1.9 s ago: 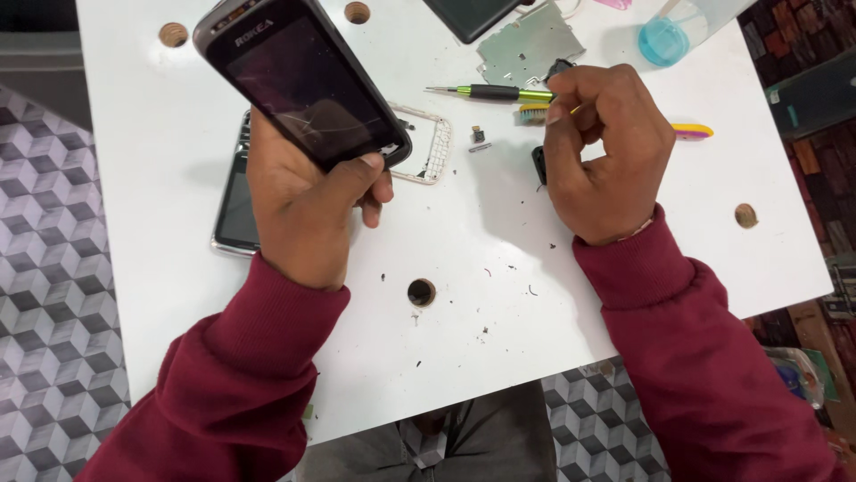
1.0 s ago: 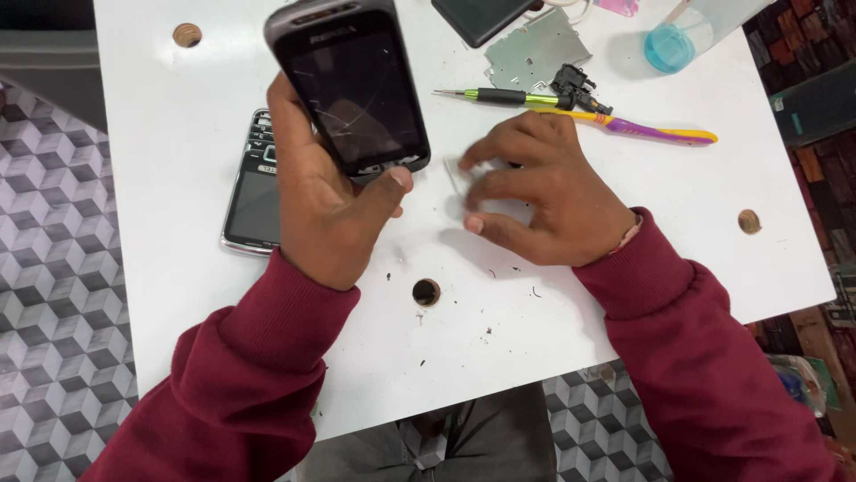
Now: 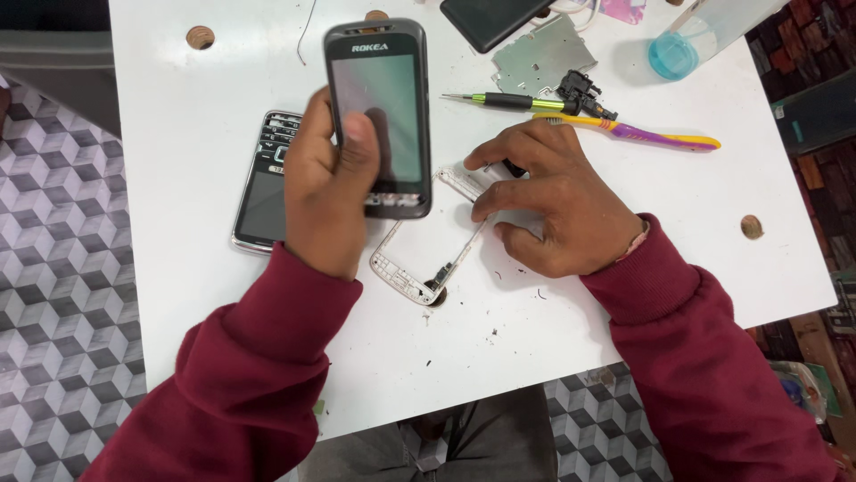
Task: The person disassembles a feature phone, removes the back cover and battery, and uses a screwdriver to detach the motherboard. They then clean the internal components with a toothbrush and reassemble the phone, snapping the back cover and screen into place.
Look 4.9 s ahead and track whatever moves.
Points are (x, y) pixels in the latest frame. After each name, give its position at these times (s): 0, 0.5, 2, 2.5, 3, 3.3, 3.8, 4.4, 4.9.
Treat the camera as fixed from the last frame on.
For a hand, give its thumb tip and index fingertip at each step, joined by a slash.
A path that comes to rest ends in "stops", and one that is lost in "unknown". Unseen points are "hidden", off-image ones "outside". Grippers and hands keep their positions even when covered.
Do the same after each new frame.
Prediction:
black Rokea touchscreen phone: (379, 118) (389, 158) (437, 187) (450, 197) stops
white plastic phone frame: (433, 237) (443, 212) (648, 34) (608, 22) (599, 45) (542, 104) (525, 113) (687, 39) (605, 47)
small black plastic phone component: (580, 94) (580, 94) (580, 94) (580, 94) (580, 94) (580, 94) (580, 94) (580, 94) (619, 89)
left hand: (354, 118)/(381, 97) (342, 109)/(380, 174) (431, 180)/(418, 155) (433, 186)/(424, 159) (428, 169)/(427, 174) (449, 193)/(439, 113) (450, 196)/(450, 145) (451, 196)/(448, 167) (436, 176)/(435, 164)
right hand: (515, 236)/(490, 223) (501, 190)/(494, 188) (648, 56)/(671, 32) (637, 70)/(661, 6) (632, 88)/(650, 30) (608, 107)/(621, 25) (581, 100)/(573, 74) (661, 57)/(681, 8) (590, 127)/(573, 98)

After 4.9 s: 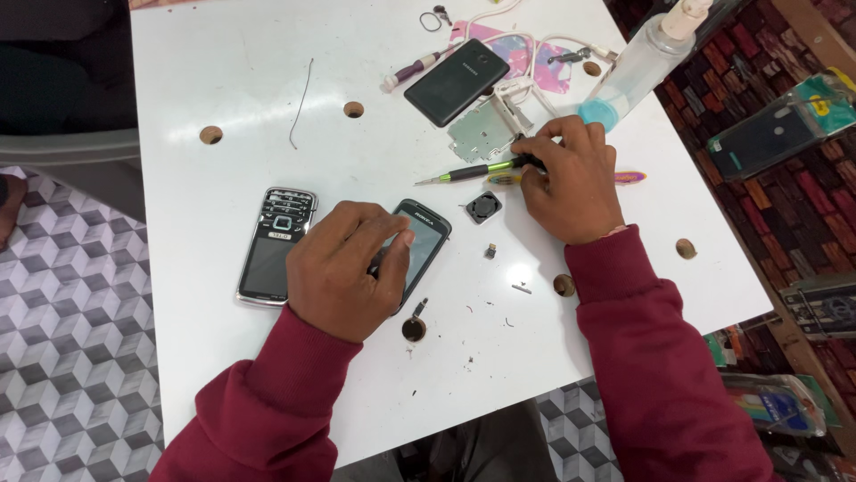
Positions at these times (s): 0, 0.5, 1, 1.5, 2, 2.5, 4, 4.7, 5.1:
small black plastic phone component: (531, 158) (532, 156) (523, 154) (526, 151) (526, 135) (436, 239) (414, 245) (423, 247) (424, 251)
green and black screwdriver: (471, 171) (471, 171) (471, 171) (471, 171) (471, 171) (471, 171) (480, 188) (494, 170) (488, 205)
left hand: (403, 232)/(401, 223) (402, 232)/(401, 221) (404, 236)/(404, 227) (406, 234)/(408, 226) (408, 235)/(407, 223) (427, 251)/(418, 229) (400, 251)/(405, 231) (398, 251)/(408, 241) (404, 254)/(415, 245)
right hand: (535, 178)/(517, 156) (542, 174)/(547, 157) (549, 164)/(543, 148) (540, 173)/(542, 164) (557, 145)/(554, 140) (457, 234)/(466, 226) (472, 207)/(476, 187) (478, 199)/(491, 185) (485, 220)/(537, 122)

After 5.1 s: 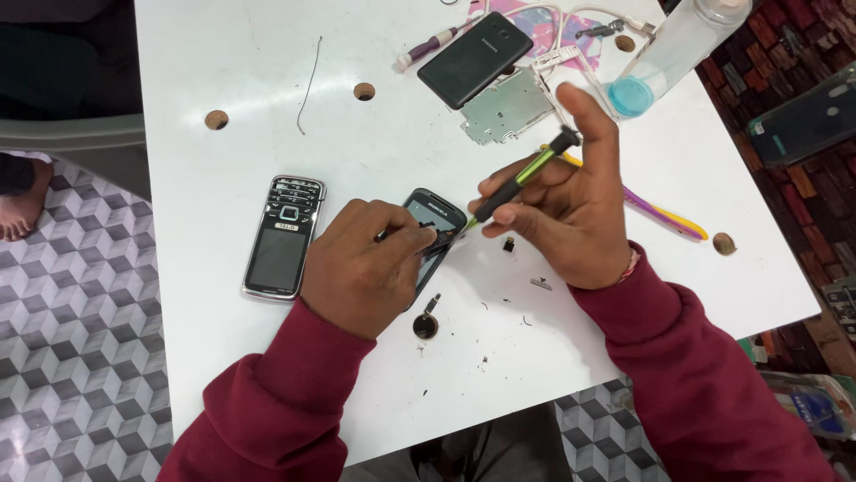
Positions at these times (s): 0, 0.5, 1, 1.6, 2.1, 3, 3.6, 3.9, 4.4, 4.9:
green and black screwdriver: (508, 190) (502, 189) (509, 192) (512, 190) (509, 194) (498, 244) (464, 248) stops
left hand: (417, 241)/(428, 232) (418, 242)/(429, 231) (414, 243)/(429, 229) (417, 240)/(432, 227) (418, 240)/(433, 225) (427, 244)/(438, 239) (440, 251)/(440, 239) (431, 249)/(437, 246) (439, 249)/(435, 238) (446, 253)/(437, 239)
right hand: (504, 206)/(564, 96) (499, 202)/(547, 121) (498, 207)/(553, 146) (498, 202)/(559, 147) (494, 208)/(548, 151) (450, 259)/(453, 218) (473, 228)/(475, 228) (489, 215)/(484, 225) (493, 211)/(486, 221) (480, 217)/(484, 221)

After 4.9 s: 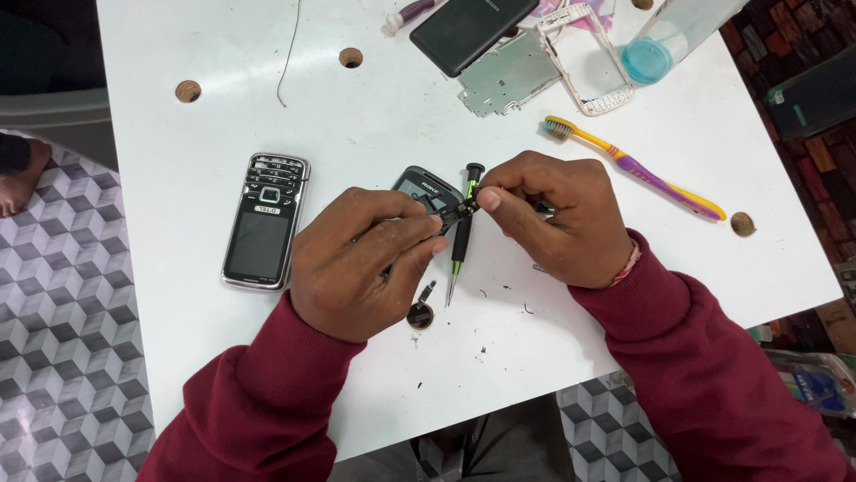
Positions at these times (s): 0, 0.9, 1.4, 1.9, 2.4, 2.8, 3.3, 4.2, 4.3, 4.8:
small black plastic phone component: (449, 213) (444, 212) (438, 219) (445, 238) (431, 236) (435, 241) (432, 248) (406, 216) (413, 212) (380, 197)
green and black screwdriver: (463, 233) (463, 233) (463, 233) (463, 233) (463, 233) (463, 233) (463, 233) (463, 233) (463, 233) (471, 218)
left hand: (444, 238)/(432, 223) (446, 237)/(432, 220) (437, 229)/(413, 205) (451, 240)/(442, 220) (454, 242)/(431, 218) (450, 241)/(435, 226) (458, 252)/(435, 233) (422, 222)/(405, 190) (421, 215)/(406, 192) (386, 197)/(383, 176)
right hand: (482, 196)/(487, 200) (465, 212)/(469, 203) (457, 235)/(458, 210) (458, 242)/(459, 223) (461, 238)/(463, 217) (459, 237)/(461, 217) (458, 239)/(458, 221) (452, 253)/(455, 174) (452, 242)/(451, 190) (456, 239)/(447, 224)

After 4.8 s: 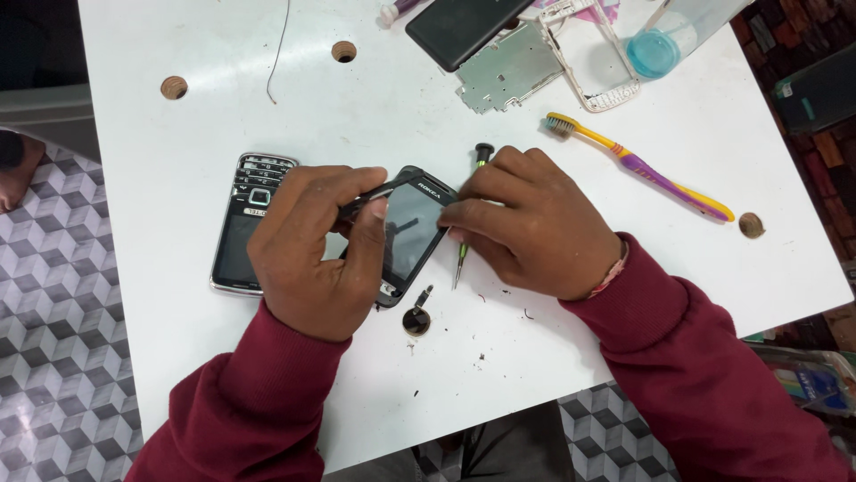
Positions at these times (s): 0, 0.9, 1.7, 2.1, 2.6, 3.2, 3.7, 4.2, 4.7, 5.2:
small black plastic phone component: (374, 195) (413, 208) (418, 206) (420, 196) (421, 200) (414, 192) (413, 183) (416, 187) (407, 189) (408, 195)
green and black screwdriver: (469, 217) (469, 199) (526, 158) (513, 186) (507, 191) (526, 204) (520, 201) stops
yellow and purple toothbrush: (638, 166) (638, 166) (638, 166) (638, 166) (638, 166) (638, 166) (638, 166) (587, 126) (544, 167) (557, 169)
left hand: (381, 195)/(378, 174) (384, 210)/(406, 219) (414, 216)/(411, 187) (412, 212)/(413, 176) (418, 215)/(419, 176) (410, 203)/(410, 152) (417, 204)/(400, 144) (420, 212)/(400, 158) (423, 215)/(401, 155) (419, 218)/(400, 167)
right hand: (455, 239)/(446, 223) (508, 182)/(475, 173) (536, 165)/(610, 94) (536, 181)/(586, 150) (523, 190)/(579, 174) (517, 160)/(521, 133) (636, 157)/(620, 129) (600, 134)/(561, 115) (529, 169)/(492, 161) (517, 173)/(492, 167)

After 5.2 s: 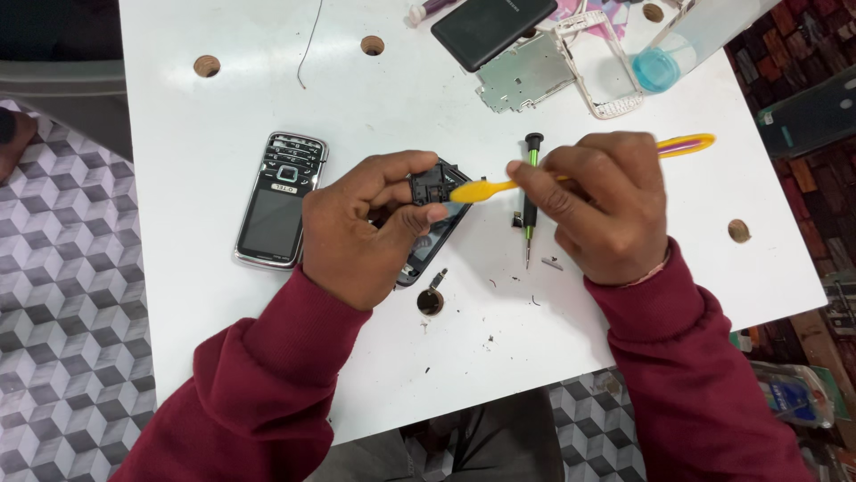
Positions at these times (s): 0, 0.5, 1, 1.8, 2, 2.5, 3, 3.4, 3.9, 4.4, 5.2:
small black plastic phone component: (436, 186) (439, 189) (440, 191) (452, 206) (442, 203) (435, 196) (449, 196) (446, 190) (456, 212) (471, 239) (481, 281)
yellow and purple toothbrush: (575, 169) (569, 168) (558, 171) (577, 156) (572, 152) (557, 161) (561, 160) (558, 162) (551, 160) (596, 140) (556, 148)
left hand: (446, 208)/(429, 160) (451, 215)/(433, 164) (453, 216)/(439, 164) (451, 214)/(433, 191) (446, 200)/(430, 184) (442, 203)/(431, 161) (434, 226)/(432, 210) (406, 209)/(445, 196) (422, 216)/(452, 189) (448, 242)/(468, 229) (432, 258)/(469, 235)
right hand: (536, 173)/(516, 164) (539, 174)/(514, 166) (553, 174)/(514, 162) (582, 162)/(550, 149) (573, 156)/(537, 147) (564, 171)/(529, 154) (560, 166)/(523, 154) (560, 172)/(520, 160) (543, 172)/(526, 161) (573, 170)/(573, 146) (574, 218)/(546, 181)

